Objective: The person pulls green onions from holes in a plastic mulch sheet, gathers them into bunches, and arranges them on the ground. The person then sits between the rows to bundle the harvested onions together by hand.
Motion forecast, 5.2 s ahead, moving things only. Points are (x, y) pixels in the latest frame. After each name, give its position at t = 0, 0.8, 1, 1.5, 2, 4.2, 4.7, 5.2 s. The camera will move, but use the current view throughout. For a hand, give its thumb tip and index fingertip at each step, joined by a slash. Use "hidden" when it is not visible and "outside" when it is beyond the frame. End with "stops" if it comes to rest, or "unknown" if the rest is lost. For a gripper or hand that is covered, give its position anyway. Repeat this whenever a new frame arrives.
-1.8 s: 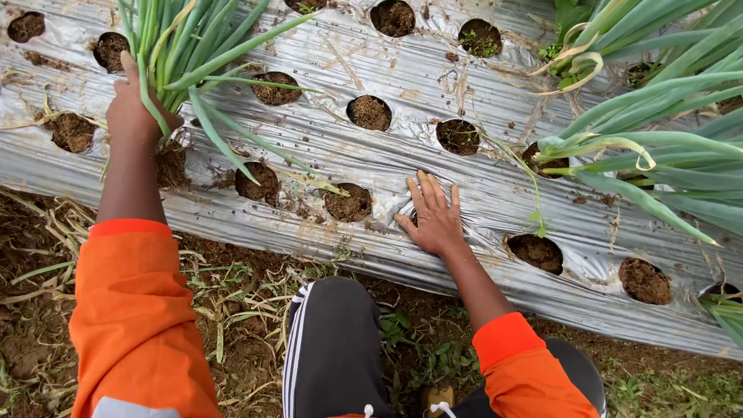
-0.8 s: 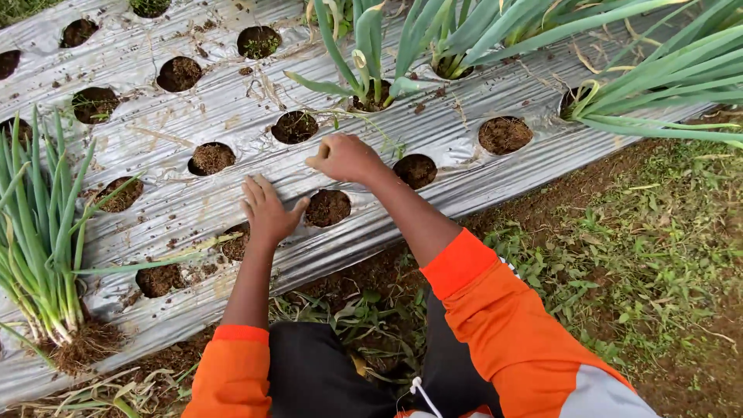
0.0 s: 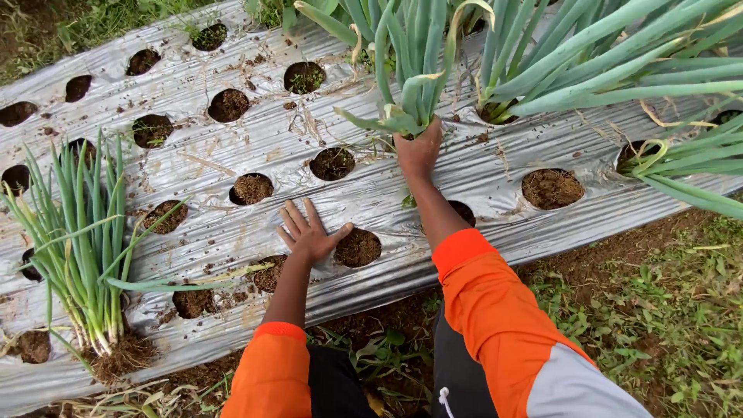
thick-leaved green onion clump: (416, 87) (446, 78) (444, 79) (453, 82) (454, 78) hidden hidden (475, 121)
left hand: (356, 225)/(307, 200) (353, 218)/(306, 193) (353, 218)/(308, 191) (349, 226)/(307, 193) (348, 226)/(307, 194) (360, 207)/(314, 181) stops
right hand: (399, 128)/(425, 114) (425, 123)/(436, 105) (425, 119)/(438, 99) (441, 109)/(463, 96) (441, 110)/(460, 94) unknown

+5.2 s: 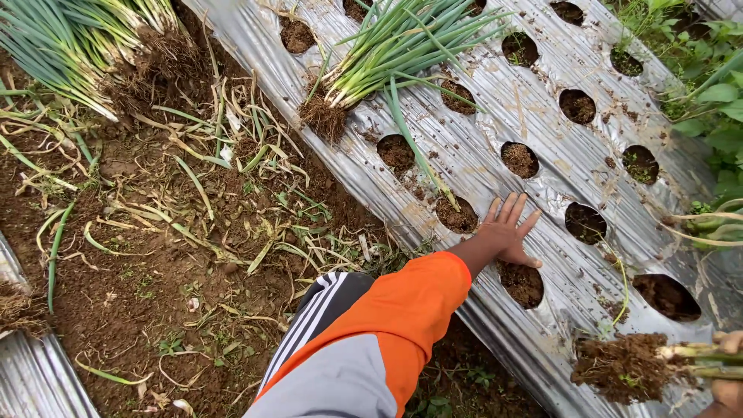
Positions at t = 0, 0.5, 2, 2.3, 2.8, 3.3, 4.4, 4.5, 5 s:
thick-leaved green onion clump: (714, 360) (636, 295) (507, 155) (444, 79) (409, 93) (407, 98) (412, 91) stops
left hand: (542, 267)/(537, 211) (564, 352)/(561, 293) (437, 180)/(431, 173) (409, 126)/(378, 109) (356, 138)/(346, 111) (357, 156)/(353, 122) (327, 150)/(342, 138) (326, 148)/(338, 140) (340, 147)/(346, 130)
right hand: outside/(724, 336) (586, 280)/(587, 290) (506, 291)/(518, 269) (505, 299)/(516, 273) (514, 305)/(524, 280) (510, 305)/(523, 279) (512, 307)/(530, 277) (514, 307)/(530, 278) (516, 297)/(532, 272)

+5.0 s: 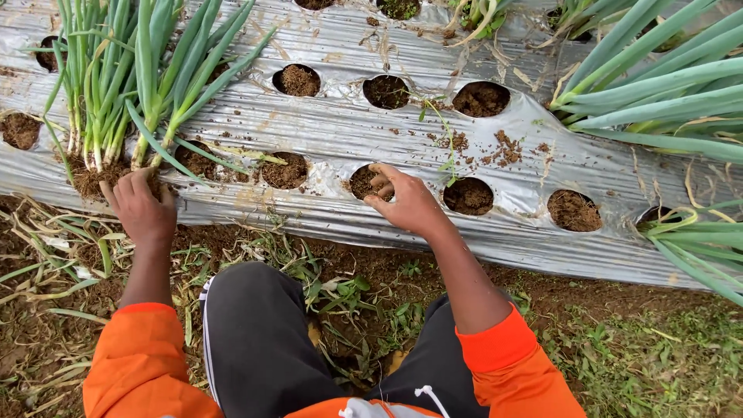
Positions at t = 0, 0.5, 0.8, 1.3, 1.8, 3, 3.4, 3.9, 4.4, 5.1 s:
left hand: (164, 189)/(150, 172) (221, 209)/(214, 197) (331, 172)/(315, 134) (366, 139)/(327, 114) (368, 139)/(324, 116) (369, 142)/(328, 119) (370, 142)/(331, 119) (371, 141)/(332, 118) (375, 138)/(338, 114) outside
right hand: (367, 199)/(371, 167) (369, 193)/(372, 164) (370, 183)/(372, 161) (427, 104)/(429, 98) outside (460, 59)/(462, 60) (464, 34)/(475, 23) (459, 67)/(469, 48) (414, 199)/(421, 165) (412, 402)/(405, 367)

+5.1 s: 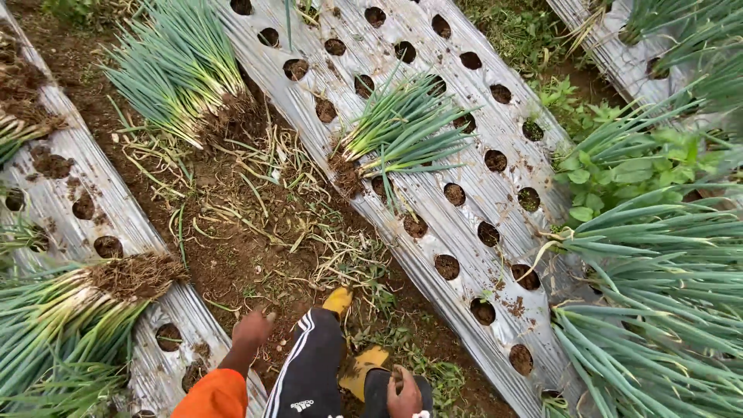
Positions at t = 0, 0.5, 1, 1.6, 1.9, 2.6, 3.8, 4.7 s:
left hand: (278, 315)/(265, 309) (268, 396)/(258, 388) (228, 407)/(226, 410) (177, 356)/(186, 357) (146, 360)/(159, 359) (138, 336)/(152, 340) (139, 351)/(157, 358) (122, 320)/(137, 328)
right hand: (393, 377)/(400, 362) (447, 388)/(451, 366) (419, 347)/(420, 331) (341, 250)/(340, 238) (272, 238)/(272, 225) (224, 174)/(228, 167) (147, 167)/(146, 160) (105, 132)/(111, 132)

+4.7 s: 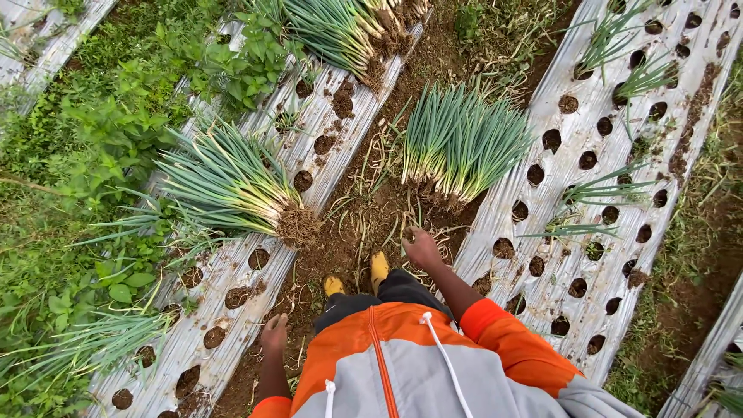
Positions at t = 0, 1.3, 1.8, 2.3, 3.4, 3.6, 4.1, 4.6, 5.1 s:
left hand: (284, 317)/(280, 316) (301, 339)/(295, 352) (285, 319)/(281, 341) (257, 297)/(255, 311) (292, 257)/(280, 258) (294, 259)/(283, 261) (297, 268)/(289, 270) (300, 285)/(291, 290) (306, 298)/(297, 305)
right hand: (402, 240)/(402, 234) (386, 239)/(384, 231) (357, 238)/(360, 226) (306, 234)/(328, 222) (387, 218)/(398, 211) (404, 213)/(414, 208) (403, 223)/(410, 219) (379, 227)/(386, 222) (393, 204)/(397, 198)

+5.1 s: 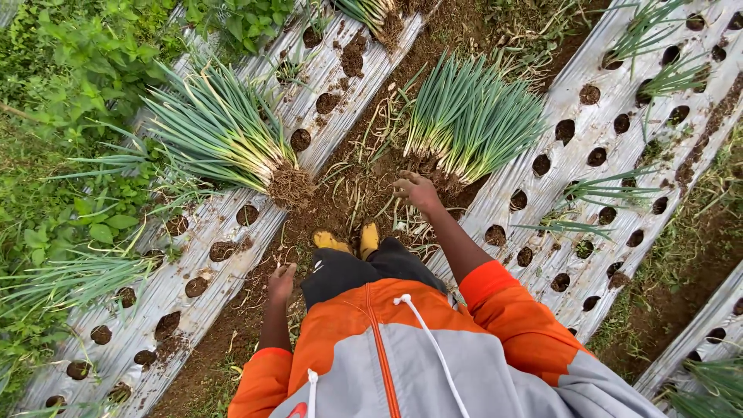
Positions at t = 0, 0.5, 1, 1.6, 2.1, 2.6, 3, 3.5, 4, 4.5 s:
left hand: (295, 263)/(285, 268) (299, 256)/(288, 261) (302, 255)/(290, 259) (310, 239)/(296, 241) (316, 218)/(298, 221) (320, 156)/(305, 159) (331, 135)/(315, 136) (331, 131)/(314, 129) (332, 148)/(317, 142) (321, 170)/(303, 168)
right hand: (396, 180)/(401, 174) (412, 181)/(417, 172) (434, 178)/(439, 170) (460, 218)/(460, 216) (463, 207)/(463, 205) (487, 164)/(488, 164) (479, 173)/(481, 174) (465, 210)/(469, 212) (424, 287)/(424, 295) (459, 256)/(463, 264)

